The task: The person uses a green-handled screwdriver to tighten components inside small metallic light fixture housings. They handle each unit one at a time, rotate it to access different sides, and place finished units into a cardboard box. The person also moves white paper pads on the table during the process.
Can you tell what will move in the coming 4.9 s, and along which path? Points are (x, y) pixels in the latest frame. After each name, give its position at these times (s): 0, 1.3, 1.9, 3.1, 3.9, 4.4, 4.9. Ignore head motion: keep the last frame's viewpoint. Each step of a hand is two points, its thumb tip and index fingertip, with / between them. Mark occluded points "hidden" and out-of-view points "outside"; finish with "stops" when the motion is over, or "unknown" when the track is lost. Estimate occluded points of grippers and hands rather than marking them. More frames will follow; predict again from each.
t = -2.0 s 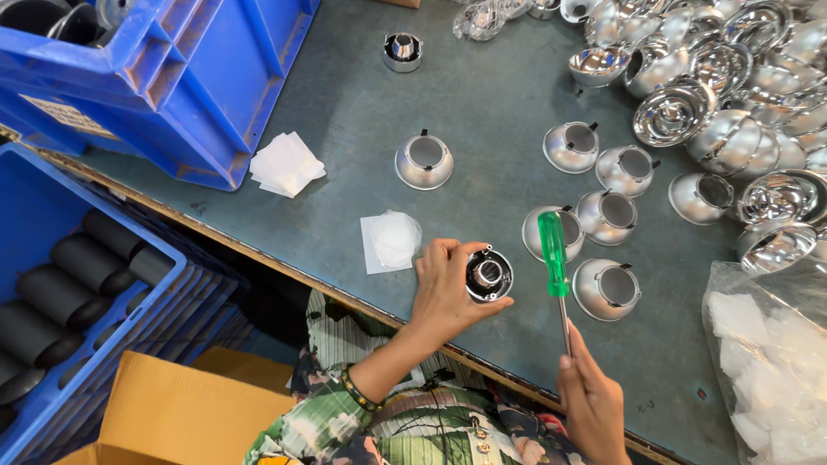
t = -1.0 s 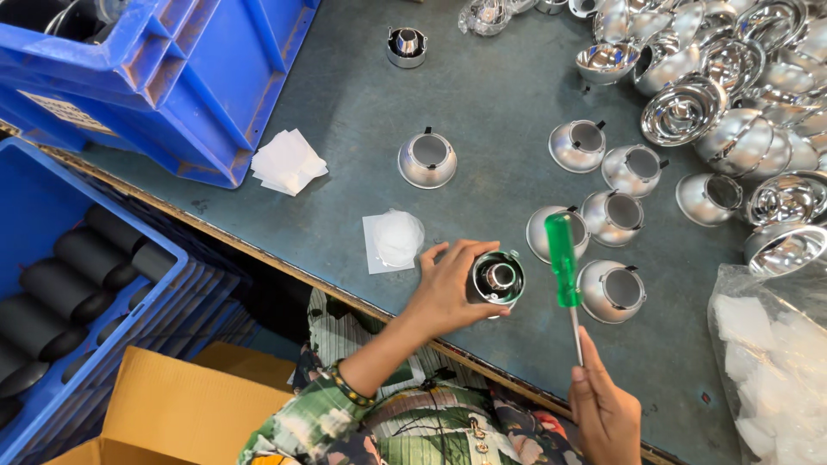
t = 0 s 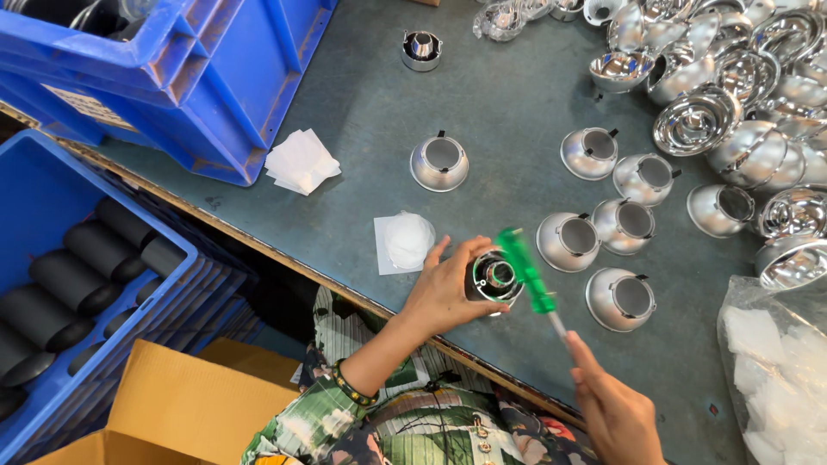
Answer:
green-handled screwdriver: (541, 297) (566, 276) (547, 290) (519, 295) (576, 300) (578, 290) (549, 300)
silver reflector cup: (567, 240) (567, 240) (567, 240) (567, 240) (543, 262) (500, 282) (500, 282)
left hand: (505, 312)/(484, 240) (486, 310)/(473, 242) (486, 310)/(479, 247) outside (535, 271)/(531, 232) (494, 178)/(481, 153) (437, 57)/(394, 24)
right hand: (575, 380)/(575, 341) (588, 358)/(591, 318) (571, 362)/(572, 325) (533, 321)/(537, 303) (561, 363)/(555, 340) (558, 349)/(552, 324) (533, 348)/(538, 330)

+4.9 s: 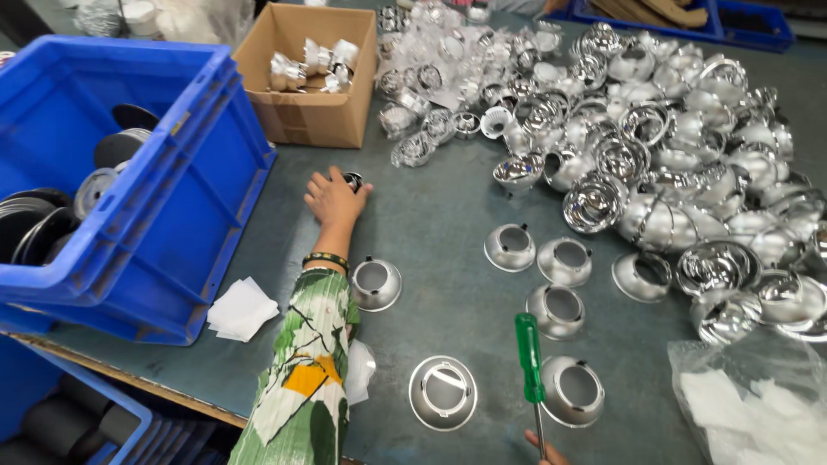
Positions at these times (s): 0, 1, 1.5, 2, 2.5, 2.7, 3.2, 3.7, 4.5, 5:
green-handled screwdriver: (534, 385) (548, 368) (541, 369) (495, 339) (499, 340) (476, 342) (444, 359) (424, 366) (531, 394) (539, 405)
silver reflector cup: (442, 391) (442, 391) (442, 391) (453, 396) (464, 403) (457, 415) (436, 438) (443, 421) (455, 393) (459, 393)
black and chrome insert: (350, 183) (449, 378) (445, 376) (451, 379) (459, 391) (458, 401) (442, 427) outside (451, 388) (456, 389)
left hand: (374, 182)/(333, 164) (447, 405)/(456, 332) (455, 415)/(462, 339) (480, 422)/(475, 346) (485, 435)/(475, 373) (477, 439)/(470, 385) (455, 460)/(447, 407) (418, 464)/(421, 450) (487, 426)/(451, 352) (490, 425)/(456, 358)
right hand: (530, 445)/(532, 422) (535, 450)/(542, 416) (528, 457)/(533, 420) (495, 425)/(503, 382) (504, 419)/(496, 388) (475, 419)/(467, 395) (465, 428)/(449, 397) (456, 434)/(440, 405) outside/(557, 439) outside/(571, 458)

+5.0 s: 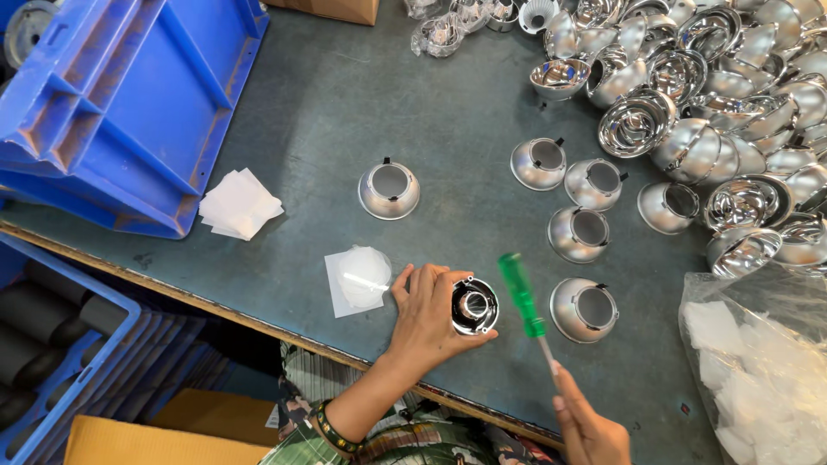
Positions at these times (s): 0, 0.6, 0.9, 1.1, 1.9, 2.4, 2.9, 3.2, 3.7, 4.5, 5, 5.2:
green-handled screwdriver: (534, 323) (525, 350) (522, 322) (518, 308) (568, 373) (632, 362) (571, 294) (570, 296) (554, 303) (538, 315) (516, 311) (535, 299)
silver reflector cup: (472, 309) (464, 314) (470, 299) (471, 308) (480, 314) (476, 312) (475, 309) (477, 305) (476, 309) (451, 312) stops
black and chrome insert: (474, 305) (470, 298) (474, 285) (474, 295) (487, 307) (483, 305) (477, 301) (480, 314) (479, 316) (458, 302) stops
left hand: (492, 338)/(466, 274) (461, 339)/(469, 254) (500, 329)/(451, 254) (482, 333)/(459, 264) (497, 347)/(470, 280) (494, 346)/(468, 280) (485, 340)/(469, 274) (484, 355)/(472, 279) (480, 362)/(472, 283) (454, 341)/(457, 266) (471, 331)/(447, 269) (473, 330)/(448, 269)
right hand: (559, 404)/(558, 369) (563, 413)/(555, 389) (552, 393)/(550, 368) (545, 379)/(543, 352) (589, 441)/(592, 410) (616, 428)/(619, 393) (574, 372)/(568, 343) (566, 373)/(561, 346) (553, 376)/(551, 350) (562, 392)/(554, 364) (559, 388)/(555, 354) (569, 374)/(567, 342)

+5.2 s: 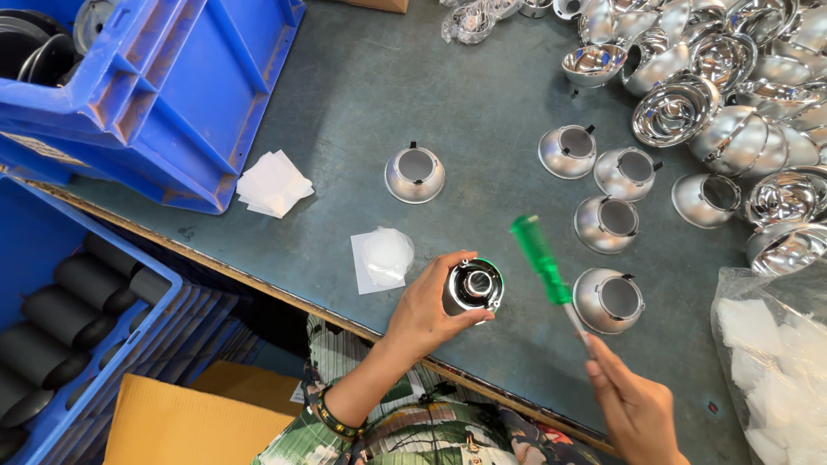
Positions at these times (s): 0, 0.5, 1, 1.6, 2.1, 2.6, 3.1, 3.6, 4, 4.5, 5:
green-handled screwdriver: (558, 291) (569, 301) (533, 309) (558, 327) (582, 326) (611, 326) (645, 325) (626, 301) (637, 286) (621, 290) (632, 301)
silver reflector cup: (472, 292) (465, 268) (489, 305) (497, 308) outside hidden hidden hidden hidden hidden hidden
black and chrome insert: (477, 283) (466, 263) (493, 302) (499, 305) outside hidden hidden hidden hidden hidden hidden
silver reflector cup: (609, 300) (609, 300) (609, 300) (609, 300) (609, 300) (609, 300) (602, 300) (475, 282) stops
left hand: (493, 315)/(470, 254) (505, 297)/(450, 241) (505, 341)/(483, 268) (516, 341)/(493, 273) outside outside (591, 314)/(630, 274) (497, 279)/(480, 238) (477, 265)/(452, 221) (370, 298)/(391, 223) (372, 270)/(413, 253)
right hand: (590, 367)/(590, 335) (600, 381)/(591, 354) (563, 387)/(554, 358) (583, 409)/(580, 379) unknown

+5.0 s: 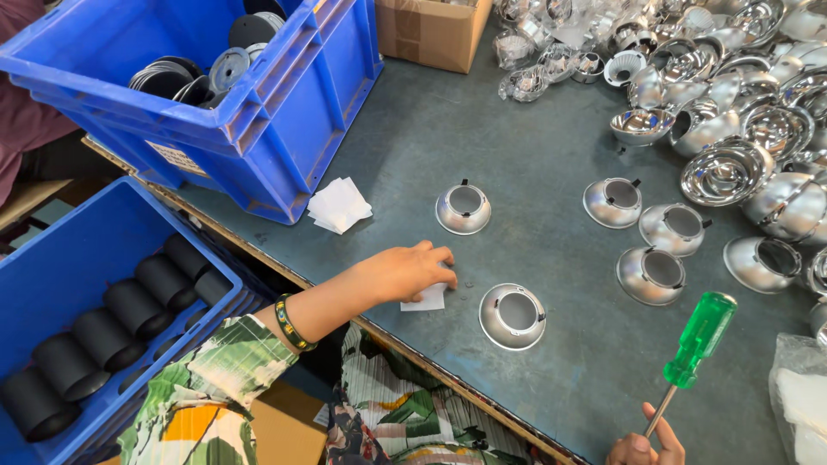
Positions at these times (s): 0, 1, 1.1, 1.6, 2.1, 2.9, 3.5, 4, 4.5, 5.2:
green-handled screwdriver: (681, 371) (651, 375) (650, 377) (639, 382) (626, 392) (629, 382) (495, 331) (562, 348) (694, 79) (665, 57)
left hand: (412, 299)/(453, 287) (400, 314)/(443, 287) (407, 320)/(446, 283) (406, 313)/(434, 284) (406, 325)/(437, 276) (427, 310)/(442, 259) (522, 363)/(536, 362) (534, 343)/(544, 329) (396, 262)/(373, 233) (394, 271)/(371, 244)
right hand: (639, 432)/(655, 411) (620, 447)/(629, 422) (618, 449)/(626, 422) (610, 453)/(617, 426) (596, 459)/(612, 436) (593, 429)/(593, 402) (517, 394)/(517, 372) (615, 397)/(630, 361) (701, 90)/(717, 75) (663, 43)/(675, 30)

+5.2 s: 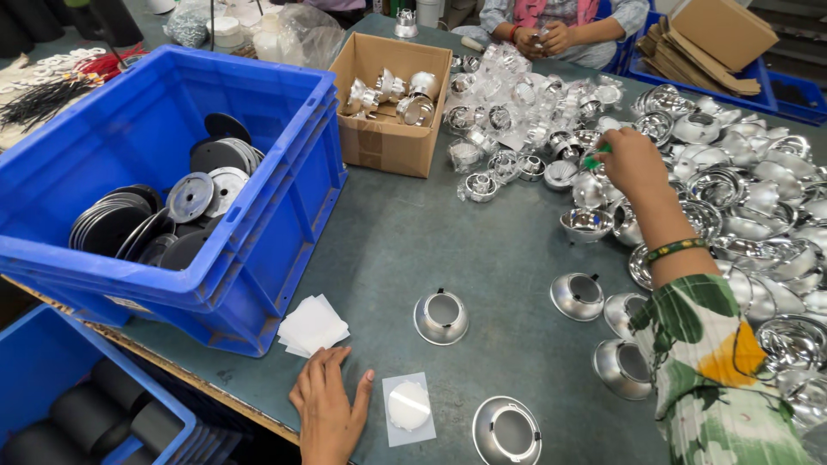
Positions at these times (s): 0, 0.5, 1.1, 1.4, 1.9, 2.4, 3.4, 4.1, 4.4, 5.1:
green-handled screwdriver: (591, 161) (599, 187) (590, 141) (579, 148) (586, 189) (635, 139) (610, 174) (620, 141) (604, 129) (611, 172)
white ribbed plastic insert: (561, 174) (517, 254) (499, 300) stops
black and chrome insert: (530, 167) (530, 167) (530, 167) (531, 171) (505, 254) (503, 264) stops
black and chrome insert: hidden hidden hidden hidden (568, 153) (568, 153) (534, 204) (514, 235) stops
plastic-wrapped chrome insert: hidden hidden hidden hidden hidden hidden (558, 145) (558, 145) (558, 145) (529, 176)
left hand: (369, 376)/(343, 349) (371, 372)/(349, 348) (369, 381)/(348, 356) (370, 383)/(348, 357) (370, 378)/(350, 354) (367, 382)/(348, 359) (365, 382)/(347, 360) (367, 383)/(349, 360) (363, 394)/(347, 367) (370, 383)/(351, 363)
right hand: (587, 151)/(594, 141) (627, 168)/(624, 161) (597, 130)/(606, 120) (586, 134)/(592, 129) (613, 165)/(606, 161) (647, 130)/(655, 122) (635, 161)/(632, 153) (628, 139)/(638, 132) (604, 124)/(613, 118) (635, 164)/(635, 155)

